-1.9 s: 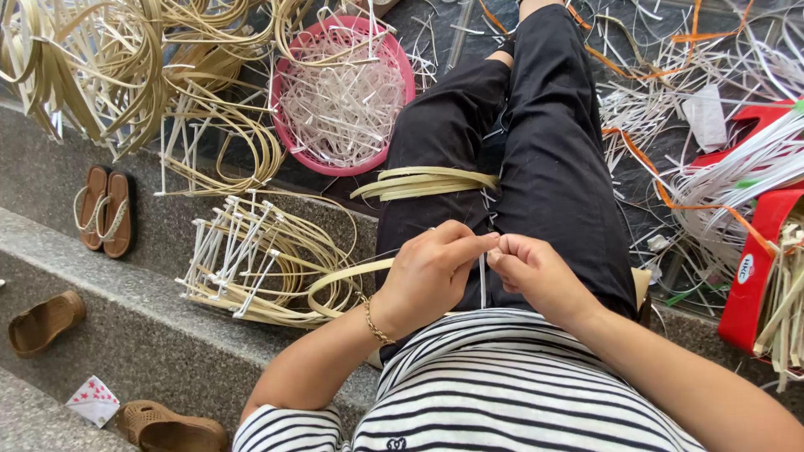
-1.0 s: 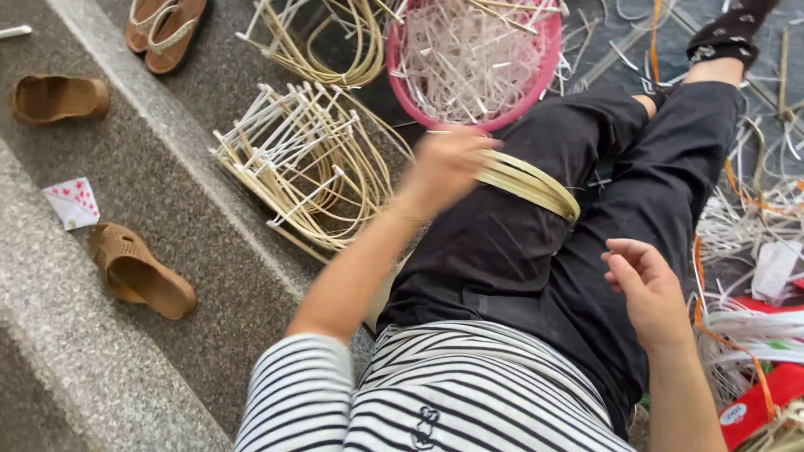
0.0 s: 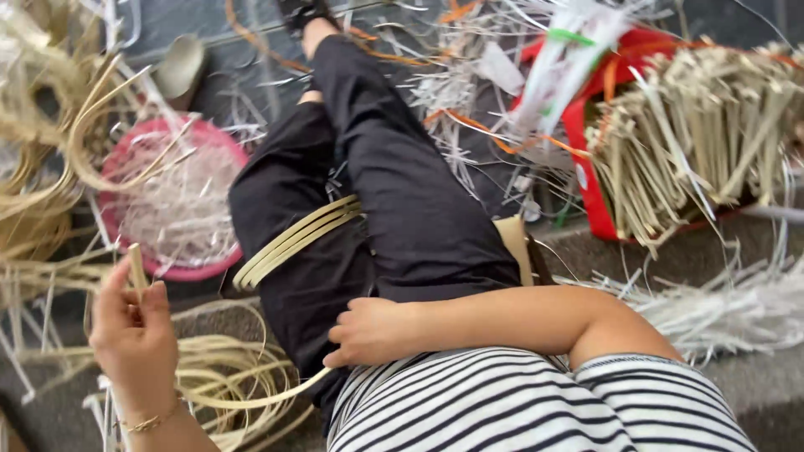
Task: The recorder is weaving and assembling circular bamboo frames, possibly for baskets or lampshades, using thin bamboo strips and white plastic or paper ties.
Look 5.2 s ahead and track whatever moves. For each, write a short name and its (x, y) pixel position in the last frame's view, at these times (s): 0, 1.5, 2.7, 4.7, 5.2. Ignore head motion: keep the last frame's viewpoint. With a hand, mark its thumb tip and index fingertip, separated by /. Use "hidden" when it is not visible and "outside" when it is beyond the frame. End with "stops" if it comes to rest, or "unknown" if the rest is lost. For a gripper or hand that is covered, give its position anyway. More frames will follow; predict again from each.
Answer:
long bamboo strip: (232, 403) (243, 397) (185, 406) (184, 358) (198, 385)
short bamboo crossbar stick: hidden hidden (340, 308) (338, 290) (343, 310)
white binding strip: hidden hidden hidden (253, 100) (364, 184)
left hand: (160, 285)/(132, 258) (170, 262)/(161, 234) (301, 275)/(302, 257) (308, 255)/(308, 240) (328, 265)/(329, 258)

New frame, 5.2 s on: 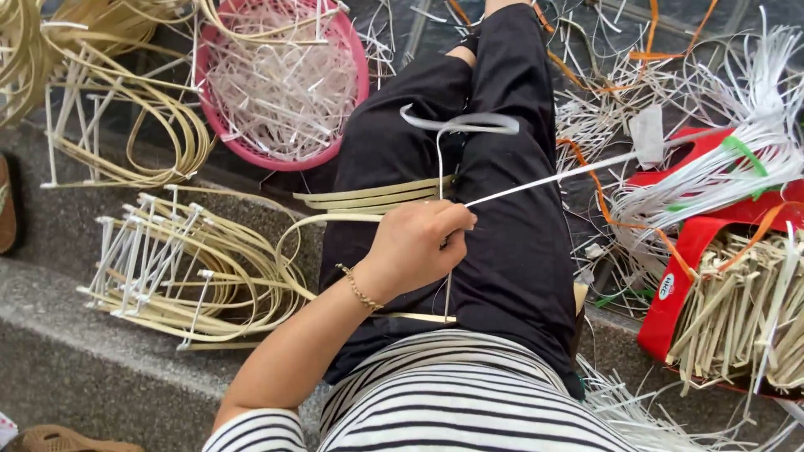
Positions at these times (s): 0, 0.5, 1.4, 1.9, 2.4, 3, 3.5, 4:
long bamboo strip: (284, 264) (277, 272) (270, 278) stops
white binding strip: (553, 180) (558, 232) (567, 335) (568, 331) (554, 273) (496, 202) (510, 173) (555, 240)
left hand: (458, 229)/(467, 224) (454, 222)/(456, 212) (464, 237)/(469, 224) (464, 238)/(469, 225) (467, 249)/(472, 236) (454, 235)/(452, 230) (470, 241)/(457, 233) (470, 243)/(451, 241)

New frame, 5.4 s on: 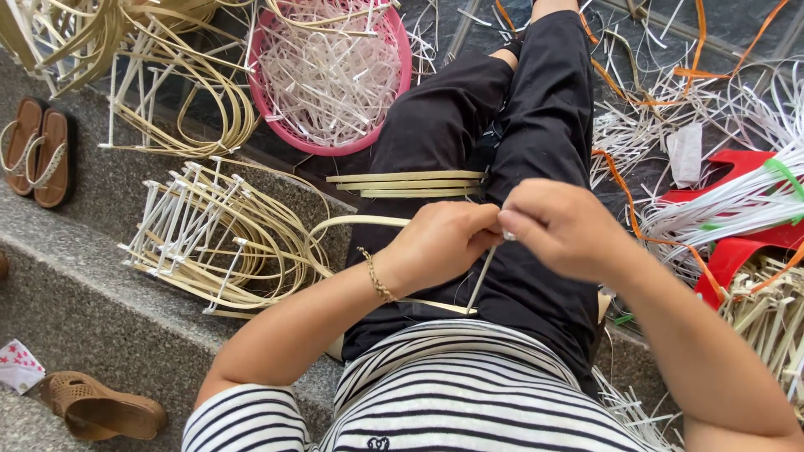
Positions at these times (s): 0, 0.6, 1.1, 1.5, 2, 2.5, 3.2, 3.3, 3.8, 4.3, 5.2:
long bamboo strip: (308, 251) (305, 253) (299, 242) (344, 291) (298, 258) (307, 259) (311, 247) (318, 250) (338, 296) (349, 314) (336, 285)
short bamboo crossbar stick: (485, 272) (485, 267) (476, 275) (475, 268) (459, 262) (481, 280) (475, 260) (481, 269) (463, 257) (453, 225) (476, 182)
white binding strip: (509, 235) (505, 226) (492, 241) (572, 239) (576, 174) (534, 141) (523, 269) (548, 279) (624, 178) (536, 74) (593, 225)
left hand: (496, 237)/(492, 231) (494, 233)/(493, 230) (479, 242)/(478, 233) (480, 223)/(486, 218) (459, 211)/(457, 204) (489, 250)/(477, 240) (468, 221)/(473, 211) (472, 222)/(480, 214) (463, 205)/(461, 192) (463, 199)/(469, 196) (398, 146)/(388, 152)
right hand: (504, 222)/(513, 226) (507, 232)/(517, 233) (456, 248)/(456, 250) (493, 236)/(488, 238) (698, 220)/(696, 215) (478, 196)/(487, 216) (513, 216)/(520, 240) (490, 193)/(481, 224) (767, 140)/(750, 139) (507, 209)/(487, 213) (684, 369)/(672, 358)

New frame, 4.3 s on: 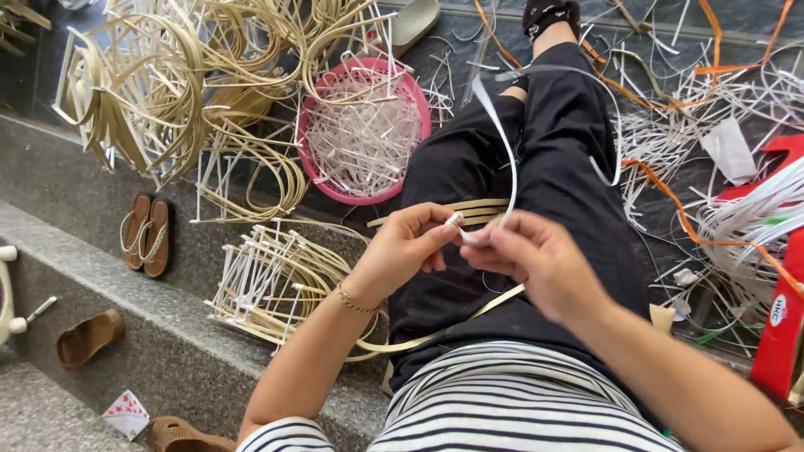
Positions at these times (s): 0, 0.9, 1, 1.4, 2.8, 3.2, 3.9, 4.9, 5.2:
long bamboo strip: (364, 344) (357, 320) (362, 316) (390, 329) (356, 323) (360, 324) (348, 328) (344, 323) (342, 326)
short bamboo crossbar stick: (450, 254) (472, 212) (498, 259) (519, 327) (530, 305) (535, 291) (527, 280) (501, 272) (520, 265)
white binding strip: (496, 113) (599, 235) (578, 207) (554, 277) (473, 238) (630, 302) (498, 239) (586, 273) (584, 271)
left hand: (454, 229)/(462, 225) (397, 192)/(390, 198) (420, 217)/(410, 218) (452, 287)/(441, 271) (454, 279)/(450, 269) (462, 272)/(454, 262) (451, 272)/(456, 268) (442, 254)/(445, 246) (452, 255)/(443, 252)
right hand: (496, 232)/(480, 239) (753, 382)/(738, 371) (673, 352)/(664, 344) (462, 267)/(474, 283) (477, 244)/(472, 260) (467, 311)/(449, 315) (522, 220)/(517, 209) (486, 325)/(483, 323) (492, 313)/(479, 301)

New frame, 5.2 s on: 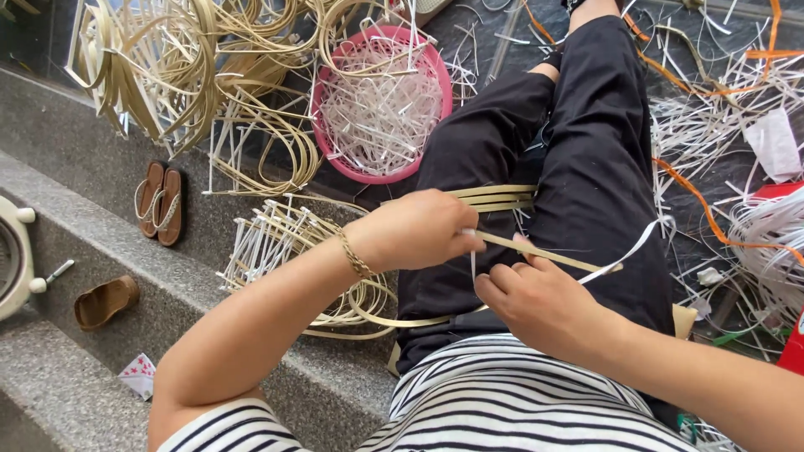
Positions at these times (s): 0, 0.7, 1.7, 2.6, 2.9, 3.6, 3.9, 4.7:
long bamboo strip: (354, 308) (391, 314) (385, 308) (377, 311) (369, 321) (373, 318) (378, 315) (368, 319)
short bamboo crossbar stick: (544, 254) (574, 332) (566, 307) (572, 320) (545, 272) (528, 271) (548, 297) (535, 280)
white binding strip: (616, 264) (651, 243) (514, 242) (509, 260) (628, 306) (523, 239) (506, 273) (501, 289)
left hand: (472, 240)/(462, 236) (485, 283)/(485, 266) (493, 283)/(488, 274) (500, 288)/(490, 277) (485, 255)/(476, 252) (493, 274)/(479, 263) (496, 279)/(483, 276) (492, 266)/(474, 265)
right hand: (511, 302)/(498, 288) (512, 248)/(498, 251) (517, 251)/(520, 268) (519, 257)/(514, 273) (509, 321)/(487, 318) (535, 254)/(529, 260) (508, 267)/(503, 272) (505, 311)/(490, 308)

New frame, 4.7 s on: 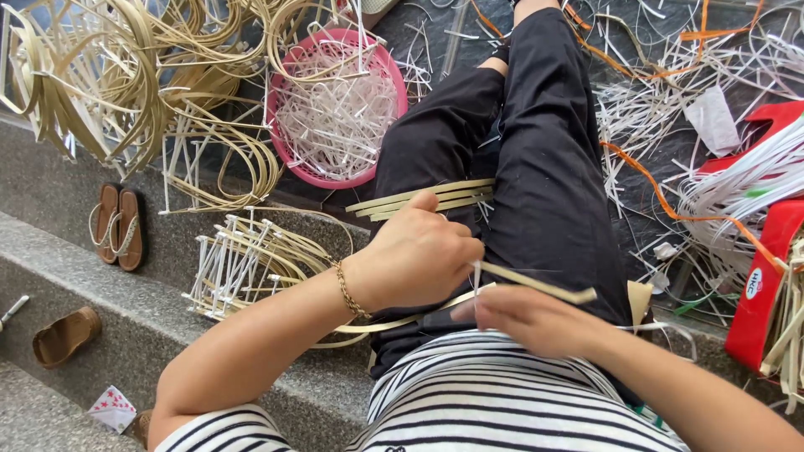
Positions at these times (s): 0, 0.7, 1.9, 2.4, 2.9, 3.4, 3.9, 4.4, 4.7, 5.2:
long bamboo strip: (345, 329) (327, 280) (311, 283) (310, 281) (307, 283) (309, 281) (306, 277) (302, 282) (304, 278) (304, 275)
short bamboo crossbar stick: (509, 275) (483, 258) (483, 270) (475, 258) (470, 250) (476, 269) (473, 258) (456, 261) (465, 273) (451, 265)
white binding strip: (477, 286) (496, 270) (498, 233) (498, 259) (627, 299) (481, 297) (504, 260) (497, 246) (490, 266) (500, 253)
left hand: (466, 264)/(449, 265) (460, 261)/(446, 265) (473, 271)/(464, 267) (466, 268)/(452, 267) (468, 263)/(451, 261) (472, 269)/(460, 268) (466, 270)/(455, 270) (473, 279)/(454, 273) (479, 289)/(470, 283) (480, 280)/(464, 276)
right hand: (483, 308)/(469, 306) (513, 274)/(503, 271) (517, 226)/(509, 240) (512, 263)/(503, 265) (502, 313)/(489, 311) (491, 318)/(475, 316) (522, 287)/(502, 292) (515, 257)/(506, 256) (499, 278)/(496, 281) (511, 264)/(508, 274)

